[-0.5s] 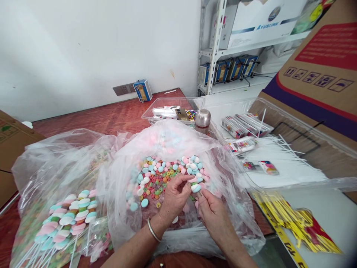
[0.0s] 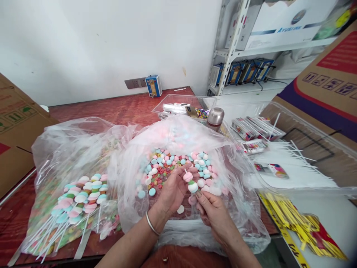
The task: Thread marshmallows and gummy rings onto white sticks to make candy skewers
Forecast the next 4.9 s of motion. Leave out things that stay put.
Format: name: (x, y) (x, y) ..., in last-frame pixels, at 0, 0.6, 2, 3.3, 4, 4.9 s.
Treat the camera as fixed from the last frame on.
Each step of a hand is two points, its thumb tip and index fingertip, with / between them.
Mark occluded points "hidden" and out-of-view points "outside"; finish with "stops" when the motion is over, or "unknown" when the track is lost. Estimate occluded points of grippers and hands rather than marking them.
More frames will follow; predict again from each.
white stick candy skewer: (193, 187) (188, 188) (189, 190) (188, 195) (186, 195) (185, 198)
pink marshmallow: (188, 177) (184, 179) (184, 182) (182, 187) (179, 187) (178, 191)
left hand: (181, 166)/(190, 165) (186, 172)/(189, 179) (159, 177)/(162, 176) (172, 181)/(174, 180) (174, 182)/(173, 182) (170, 183)/(169, 185)
right hand: (196, 191)/(197, 203) (193, 199)/(191, 207) (194, 199)/(199, 210) (194, 204)/(198, 214) (191, 202)/(195, 215) (192, 206)/(193, 217)

